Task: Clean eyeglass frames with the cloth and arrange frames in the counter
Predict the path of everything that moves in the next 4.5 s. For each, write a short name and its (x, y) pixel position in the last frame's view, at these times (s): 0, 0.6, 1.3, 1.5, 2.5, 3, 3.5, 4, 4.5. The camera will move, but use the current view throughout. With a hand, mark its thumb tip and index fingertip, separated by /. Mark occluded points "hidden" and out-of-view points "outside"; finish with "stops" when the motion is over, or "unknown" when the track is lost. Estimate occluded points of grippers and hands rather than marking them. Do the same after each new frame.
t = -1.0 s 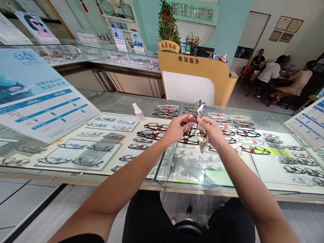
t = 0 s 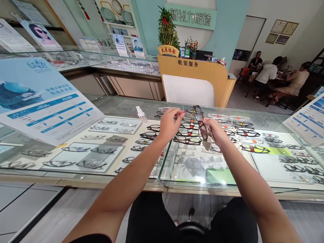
dark-framed eyeglasses: (200, 122) (201, 118) (214, 111) (214, 112) (205, 118) (211, 114) stops
beige cleaning cloth: (207, 140) (207, 139) (213, 132) (212, 129) (180, 115) (170, 113) (159, 111) (149, 108) (180, 135)
small white spray bottle: (142, 115) (142, 115) (142, 115) (142, 115) (142, 115) (142, 115) (142, 115) (139, 99) (176, 114)
left hand: (184, 112)/(183, 115) (196, 125)/(197, 125) (199, 127)/(197, 128) (194, 124)/(196, 119) (173, 102)/(171, 106) unknown
right hand: (201, 121)/(202, 124) (203, 116)/(202, 119) (215, 109)/(214, 115) (213, 110)/(214, 113) (206, 116)/(208, 120) (212, 112)/(209, 114) (213, 112)/(210, 115) (214, 110)/(210, 113) (211, 111)/(211, 116)

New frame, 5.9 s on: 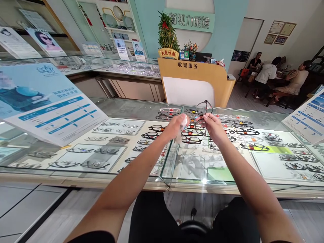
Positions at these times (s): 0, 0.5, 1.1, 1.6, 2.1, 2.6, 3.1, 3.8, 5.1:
dark-framed eyeglasses: (204, 116) (203, 116) (196, 115) (202, 117) (203, 117) (203, 116) (204, 116) (196, 124) (207, 113)
beige cleaning cloth: (178, 136) hidden hidden hidden hidden hidden (178, 120) hidden (192, 125)
small white spray bottle: (184, 122) (182, 119) (177, 115) (135, 105) (138, 114) stops
left hand: (189, 115)/(187, 128) (188, 117)/(184, 125) (179, 106)/(179, 117) (141, 107)/(138, 108) (148, 111)/(139, 115) (126, 93)/(124, 94) (183, 106)/(180, 104) unknown
right hand: (201, 115)/(203, 121) (201, 115)/(203, 121) (194, 121)/(198, 126) (202, 115)/(204, 119) (202, 115)/(204, 119) (203, 114)/(205, 118) (205, 113)/(205, 118) (198, 121)/(199, 126) (209, 110)/(209, 115)

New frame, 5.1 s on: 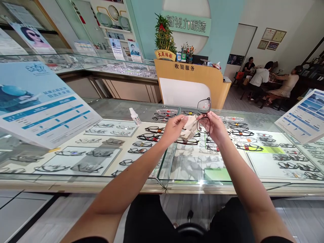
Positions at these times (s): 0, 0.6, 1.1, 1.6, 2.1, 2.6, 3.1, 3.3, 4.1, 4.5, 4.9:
dark-framed eyeglasses: (204, 115) (199, 120) (202, 116) (202, 116) (201, 117) (198, 119) (196, 119) (196, 119) (195, 117) (196, 119) (198, 118)
beige cleaning cloth: (189, 126) (181, 121) (186, 130) (189, 138) (192, 140) (196, 139) (193, 141) (191, 142) (190, 135) (187, 135) (197, 137)
left hand: (191, 116)/(186, 124) (171, 103)/(171, 111) (184, 110)/(182, 115) (197, 124)/(193, 125) (198, 125)/(194, 131) (199, 131)/(198, 123) (202, 134)/(195, 134) (200, 131)/(195, 133) (200, 124)/(195, 123) (196, 120)/(192, 127) (200, 133)/(198, 129)
right hand: (206, 112)/(206, 117) (200, 117)/(201, 121) (202, 113)/(203, 120) (200, 114)/(202, 120) (200, 115)/(202, 120) (199, 116)/(199, 122) (197, 118)/(197, 123) (196, 119)/(196, 123) (195, 119)/(197, 120) (196, 119)/(197, 122) (200, 116)/(200, 120)

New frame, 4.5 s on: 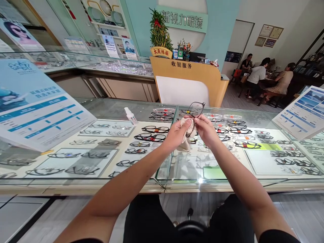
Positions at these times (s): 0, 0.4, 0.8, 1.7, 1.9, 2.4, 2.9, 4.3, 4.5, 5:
dark-framed eyeglasses: (193, 118) (196, 117) (192, 118) (194, 118) (196, 116) (190, 125) (191, 125) (189, 128) (188, 129) (192, 126)
beige cleaning cloth: (185, 134) (195, 135) (185, 133) (185, 137) (191, 136) (184, 126) (185, 133) (182, 134) (182, 134) (186, 130)
left hand: (193, 119)/(190, 126) (198, 132)/(196, 128) (197, 121)/(190, 125) (191, 119)/(188, 127) (189, 117)/(187, 126) (182, 111)/(185, 117) (191, 123)/(188, 119) (193, 124)/(184, 121) (190, 117)/(182, 121) (187, 119)/(185, 118)
right hand: (193, 117)/(195, 121) (198, 114)/(198, 119) (194, 118)/(194, 120) (193, 119)/(196, 121) (197, 115)/(200, 119) (190, 125)/(194, 127) (189, 125)/(191, 127) (186, 127)/(185, 127) (183, 130)/(181, 129) (189, 124)/(192, 126)

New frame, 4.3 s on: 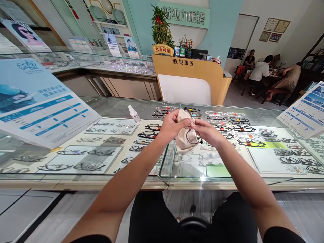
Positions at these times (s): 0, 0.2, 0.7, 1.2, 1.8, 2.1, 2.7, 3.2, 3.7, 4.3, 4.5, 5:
dark-framed eyeglasses: (192, 126) (191, 127) (195, 123) (191, 127) (188, 128) (192, 122) (199, 117) (199, 119) (195, 123) (192, 57) (191, 56) (197, 63)
beige cleaning cloth: (185, 132) (184, 132) (188, 128) (185, 130) (183, 132) (186, 128) (194, 127) (199, 133) (200, 134) (245, 83) (238, 80) (232, 84)
left hand: (196, 122)/(186, 119) (193, 115)/(184, 119) (190, 117)/(188, 116) (187, 111)/(183, 119) (189, 111)/(183, 119) (184, 107)/(184, 113) (197, 121)/(192, 124) (183, 117)/(180, 105) (192, 122)/(187, 103) (187, 70)/(147, 24) (188, 65)/(151, 26) (197, 76)/(167, 41)
right hand: (189, 125)/(188, 125) (186, 128)/(184, 127) (192, 122)/(195, 124) (189, 126)/(190, 128) (185, 128)/(184, 127) (192, 119)/(195, 124) (201, 113)/(202, 118) (198, 116)/(202, 121) (198, 116)/(201, 120) (224, 78)/(232, 59) (203, 82)/(217, 57) (205, 80)/(217, 77)

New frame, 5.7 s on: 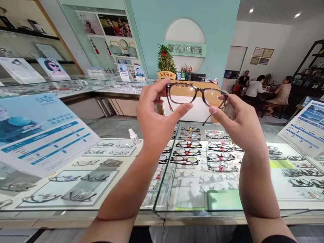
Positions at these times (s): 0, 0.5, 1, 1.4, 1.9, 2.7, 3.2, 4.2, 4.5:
beige cleaning cloth: (229, 112) (229, 135) (229, 136) (228, 138) (227, 138) (228, 112) (232, 110) (228, 123) (227, 124)
left hand: (192, 106)/(170, 81) (198, 110)/(169, 81) (199, 114)/(169, 81) (200, 113)/(172, 79) (198, 111)/(171, 76) (186, 100)/(171, 82) (191, 103)/(181, 86) (198, 108)/(165, 79) (196, 105)/(163, 73)
right hand: (207, 106)/(213, 104) (206, 108)/(208, 108) (208, 109)/(208, 113) (206, 110)/(207, 114) (204, 111)/(206, 112) (204, 104)/(210, 97) (205, 104)/(216, 83) (231, 85)/(216, 90) (230, 86)/(219, 84)

